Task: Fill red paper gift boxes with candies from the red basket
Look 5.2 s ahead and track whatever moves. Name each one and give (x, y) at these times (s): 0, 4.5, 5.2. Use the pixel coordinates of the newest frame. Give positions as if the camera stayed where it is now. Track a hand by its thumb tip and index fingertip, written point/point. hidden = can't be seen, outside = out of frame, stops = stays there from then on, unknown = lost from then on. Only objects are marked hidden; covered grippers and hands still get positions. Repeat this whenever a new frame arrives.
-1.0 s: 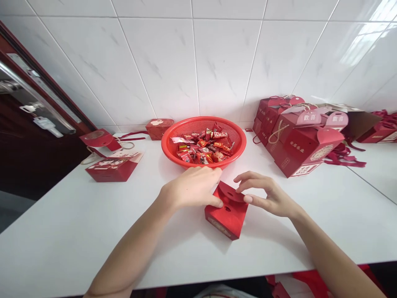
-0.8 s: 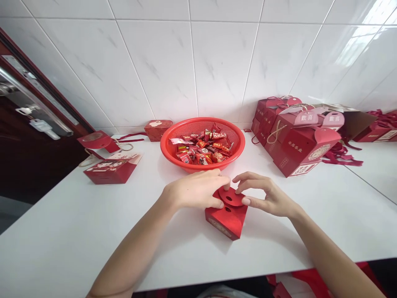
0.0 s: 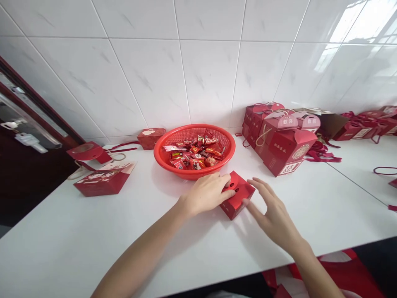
red gift box with rope handles: (89, 155) (201, 204) (220, 202)
left hand: (234, 189)/(227, 192) (203, 172)/(206, 172) (197, 198)/(211, 192)
right hand: (245, 199)/(245, 181) (244, 167)/(243, 163) (228, 194)/(217, 196)

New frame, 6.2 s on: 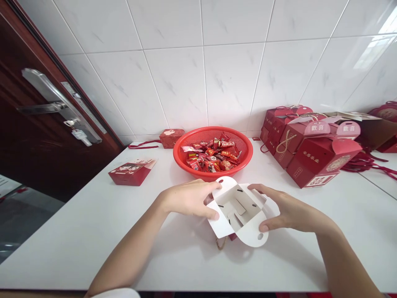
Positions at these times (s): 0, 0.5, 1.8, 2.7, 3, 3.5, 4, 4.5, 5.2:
red gift box with rope handles: (238, 212) (220, 206) stops
handful of wrapped candies: hidden hidden hidden hidden hidden (231, 130) (230, 134) (225, 141) (234, 134)
left hand: (218, 218)/(223, 201) (203, 228)/(203, 203) (210, 168)/(221, 155) (218, 152)/(217, 146) (218, 149)/(218, 141) (220, 157)/(222, 143) (218, 134)/(218, 137) (224, 143)/(227, 137) (222, 150)/(225, 145)
right hand: (258, 226)/(244, 191) (238, 213)/(229, 180) (222, 142)/(221, 143) (217, 137)/(218, 140) (220, 138)/(226, 142) (228, 131)/(232, 136) (223, 135)/(230, 140) (221, 132)/(222, 140) (226, 131)/(227, 138)

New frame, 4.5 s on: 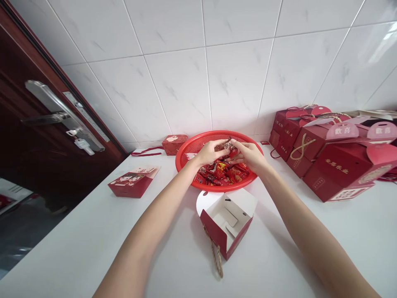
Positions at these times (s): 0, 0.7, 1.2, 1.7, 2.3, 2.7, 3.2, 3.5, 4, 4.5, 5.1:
handful of wrapped candies: (232, 148) (242, 141) (240, 145) (239, 147) (239, 147) (234, 149) (237, 147) (239, 144) (236, 148) (236, 149) (244, 145)
small red wrapped candy: hidden hidden hidden hidden hidden hidden hidden (224, 144) (223, 176) (222, 225) (222, 225)
left hand: (232, 151)/(234, 144) (229, 158)/(232, 153) (212, 166)/(219, 162) (218, 178)/(222, 172) (227, 150)/(222, 155) (228, 145)/(225, 150) (224, 146)/(228, 142) (221, 146)/(219, 134) (222, 166)/(221, 160) (224, 169)/(225, 157) (219, 157)/(216, 163)
right hand: (228, 139)/(229, 148) (234, 138)/(235, 145) (233, 144)/(236, 146) (232, 147)/(236, 147) (234, 146)/(236, 146) (228, 149)/(233, 150) (226, 154)/(230, 150) (231, 146)/(232, 142) (229, 161)/(226, 149) (225, 164)/(227, 151) (230, 155)/(240, 145)

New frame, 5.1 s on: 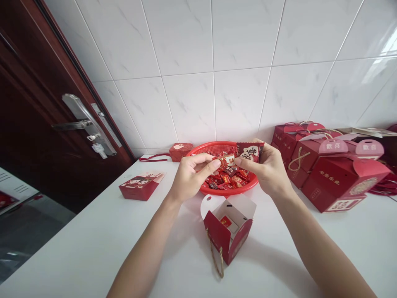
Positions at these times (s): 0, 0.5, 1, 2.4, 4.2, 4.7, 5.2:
red gift box with rope handles: (228, 228) (228, 228) (228, 228) (229, 232) (236, 228) (240, 227) (259, 230)
handful of wrapped candies: (246, 155) (244, 158) (240, 157) (227, 233) hidden hidden hidden
left hand: (225, 163)/(221, 169) (220, 165)/(217, 174) (239, 177)/(239, 178) (210, 235)/(219, 202) (237, 218)/(227, 225) (232, 222)/(225, 223) (256, 226)/(254, 211)
right hand: (233, 162)/(242, 154) (233, 167)/(240, 157) (229, 163)/(236, 165) (227, 197)/(225, 197) (246, 222)/(245, 209) (263, 206)/(267, 214) (281, 204)/(274, 196)

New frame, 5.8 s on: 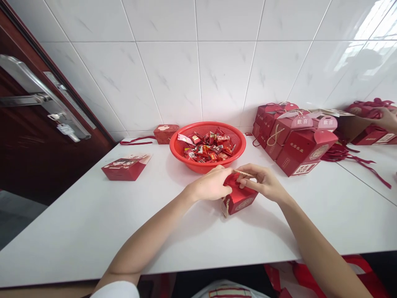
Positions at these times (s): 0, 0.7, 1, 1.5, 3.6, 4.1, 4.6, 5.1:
red gift box with rope handles: (240, 194) (239, 193) (237, 195) (237, 202) (329, 164) (348, 155) stops
gift box with cartoon couple: (125, 168) (125, 168) (125, 168) (125, 168) (125, 168) (135, 170) (149, 172) (195, 152)
left hand: (228, 189)/(235, 181) (227, 178)/(234, 162) (229, 166)/(232, 147) (248, 185)/(259, 160) (214, 154)/(216, 152) unknown
right hand: (240, 180)/(236, 175) (241, 173)/(238, 178) (245, 165)/(243, 177) (242, 176)/(248, 183) (337, 150)/(338, 162) (313, 158)/(311, 168) (234, 157)/(242, 175) (223, 133)/(225, 146)

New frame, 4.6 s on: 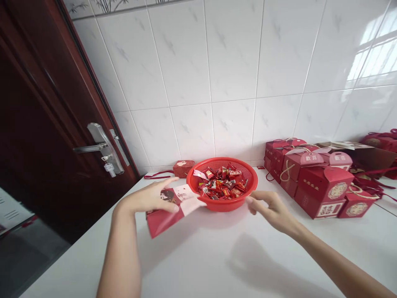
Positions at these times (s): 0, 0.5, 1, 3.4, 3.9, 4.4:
gift box with cartoon couple: (172, 208) (212, 190) (231, 219) (242, 234) stops
red wrapped candy: hidden hidden hidden hidden (220, 173) (211, 170)
left hand: (178, 212)/(181, 183) (208, 218)/(204, 167) (224, 193)/(220, 188) (239, 198)/(242, 192) (221, 180)/(224, 177) (213, 175)/(215, 170)
right hand: (246, 197)/(256, 215) (235, 175)/(237, 187) (234, 190)/(243, 199) unknown

